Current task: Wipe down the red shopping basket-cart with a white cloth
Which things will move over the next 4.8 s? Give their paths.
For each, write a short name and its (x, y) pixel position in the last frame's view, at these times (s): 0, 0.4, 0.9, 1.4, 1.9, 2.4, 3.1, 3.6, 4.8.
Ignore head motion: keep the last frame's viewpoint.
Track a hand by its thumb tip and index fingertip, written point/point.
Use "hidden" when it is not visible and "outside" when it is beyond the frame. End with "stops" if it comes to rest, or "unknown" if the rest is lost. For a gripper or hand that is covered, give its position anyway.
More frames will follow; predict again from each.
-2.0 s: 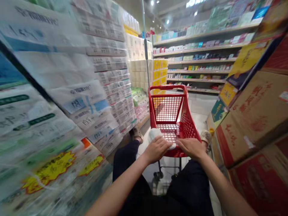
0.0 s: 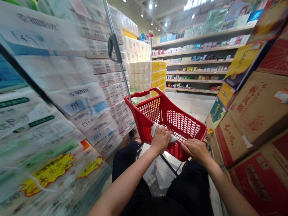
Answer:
white cloth: (162, 133) (168, 133) (139, 117) (170, 134) (139, 118) (173, 138) (173, 137) (172, 142) (185, 147)
left hand: (172, 136)/(172, 133) (176, 137)/(177, 131) (141, 118)/(142, 114) (176, 138)/(177, 132) (140, 120)/(140, 114) (176, 140)/(179, 133) (172, 137)/(177, 130) (166, 132)/(168, 128) (168, 133)/(168, 126)
right hand: (183, 145)/(183, 147) (183, 138)/(185, 140) (183, 136)/(188, 141) (181, 141)/(186, 142) (181, 140)/(186, 142) (181, 141)/(185, 143) (180, 142)/(182, 140) (175, 139)/(174, 134) (188, 147)/(187, 142)

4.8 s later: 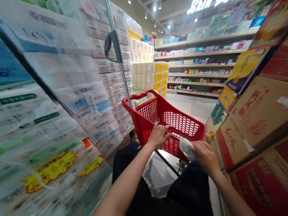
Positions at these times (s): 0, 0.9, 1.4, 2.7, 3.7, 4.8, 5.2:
white cloth: (187, 148) (181, 148) (197, 140) (177, 156) (186, 157) stops
left hand: (170, 134)/(171, 127) (168, 133)/(169, 129) (170, 137)/(167, 137) (157, 131)/(159, 132) (156, 133)/(159, 132) (177, 167)/(169, 166) (181, 169)/(172, 167)
right hand: (191, 149)/(189, 144) (185, 146)/(184, 143) (204, 141)/(200, 135) (183, 156)/(181, 154) (191, 158)/(190, 155) (188, 158)/(185, 155) (190, 156)/(190, 159)

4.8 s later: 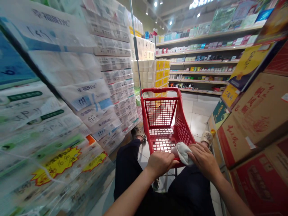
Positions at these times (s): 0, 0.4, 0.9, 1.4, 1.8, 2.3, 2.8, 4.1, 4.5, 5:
red shopping cart: (167, 127) (168, 127) (170, 129) (169, 119) (165, 115) (166, 116) (167, 116) (166, 116) stops
white cloth: (184, 154) (186, 154) (189, 161) (176, 138) (168, 134) (176, 123) (171, 134) (177, 131) stops
left hand: (178, 163)/(171, 162) (183, 165)/(174, 162) (184, 171)/(173, 167) (167, 137)/(165, 141) (161, 129)/(160, 133) (163, 132)/(161, 137) (170, 139)/(164, 136) (165, 137)/(165, 133) (164, 139)/(165, 129) (166, 140)/(167, 130)
right hand: (189, 154)/(186, 151) (191, 152)/(191, 155) (194, 158)/(195, 162) (180, 137)/(181, 140) (170, 134)/(169, 131) (180, 121)/(179, 118) (176, 140)/(174, 132) (183, 141)/(181, 137) (171, 141)/(169, 133) (168, 140)/(170, 132)

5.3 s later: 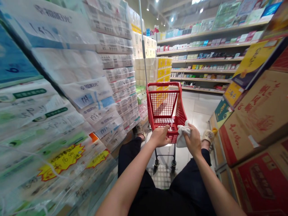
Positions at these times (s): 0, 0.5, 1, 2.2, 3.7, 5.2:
white cloth: (182, 134) (176, 134) (186, 133) (174, 136) (173, 135) (179, 135)
left hand: (169, 138)/(169, 128) (170, 139)/(171, 130) (169, 139)/(170, 130) (166, 139)/(168, 128) (164, 138)/(167, 128) (162, 135)/(159, 135)
right hand: (185, 133)/(186, 127) (175, 137)/(172, 133) (188, 132)/(190, 124) (172, 137)/(170, 133) (169, 138)/(167, 133) (179, 134)/(177, 131)

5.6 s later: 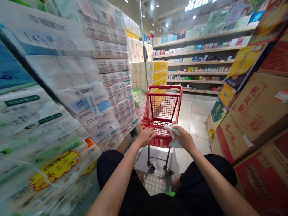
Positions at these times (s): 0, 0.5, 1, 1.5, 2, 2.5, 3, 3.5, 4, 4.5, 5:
red shopping cart: (162, 116) (161, 117) (159, 118) (164, 115) (176, 115) (182, 116) (180, 116) (181, 116) (181, 116) (181, 117) (178, 117)
white cloth: (174, 136) (169, 141) (174, 127) (163, 130) (169, 130) (167, 131) (183, 126) (162, 133) (183, 126) (161, 134) (190, 120)
left hand: (156, 133)/(155, 136) (165, 136)/(166, 133) (162, 139)/(162, 133) (150, 124)/(149, 128) (161, 135)/(157, 130) (160, 135)/(157, 132) (160, 134)/(155, 133) (158, 136)/(156, 134) (159, 135)/(156, 134) (157, 136)/(155, 135) (156, 135)/(152, 134)
right hand: (174, 132)/(172, 129) (168, 136)/(166, 133) (172, 121)/(171, 120) (161, 122)/(162, 121) (167, 123)/(167, 122) (166, 125)/(167, 125) (181, 120)/(182, 119) (159, 131)/(159, 128) (181, 121)/(182, 119) (159, 133)/(159, 129) (189, 119)/(190, 115)

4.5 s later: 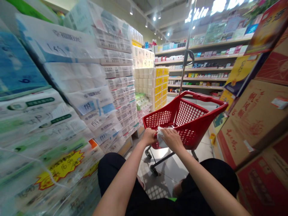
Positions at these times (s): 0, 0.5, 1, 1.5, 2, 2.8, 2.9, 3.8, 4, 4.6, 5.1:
red shopping cart: (181, 121) (179, 120) (178, 121) (178, 120) (178, 121) (178, 121) (178, 122) (177, 121) (179, 122) (176, 121) (175, 121)
white cloth: (162, 137) (190, 124) (162, 133) (182, 128) (162, 138) (170, 137) (167, 139) (180, 134) (174, 136) (186, 128) (180, 129)
left hand: (159, 139)/(156, 137) (158, 137)/(154, 136) (157, 139)/(154, 137) (159, 139)/(155, 137) (158, 140)/(156, 139) (162, 140)/(161, 133) (162, 139)/(162, 131) (166, 140)/(163, 139) (164, 139)/(162, 138) (161, 140)/(158, 139) (158, 140)/(156, 138)
right hand: (161, 135)/(161, 131) (190, 122)/(190, 118) (160, 136)/(159, 130) (182, 128)/(181, 122) (160, 138)/(158, 132) (169, 130)/(170, 130) (166, 132)/(166, 132) (180, 128)/(180, 125) (171, 133)/(172, 130) (185, 125)/(184, 121) (178, 127)/(179, 124)

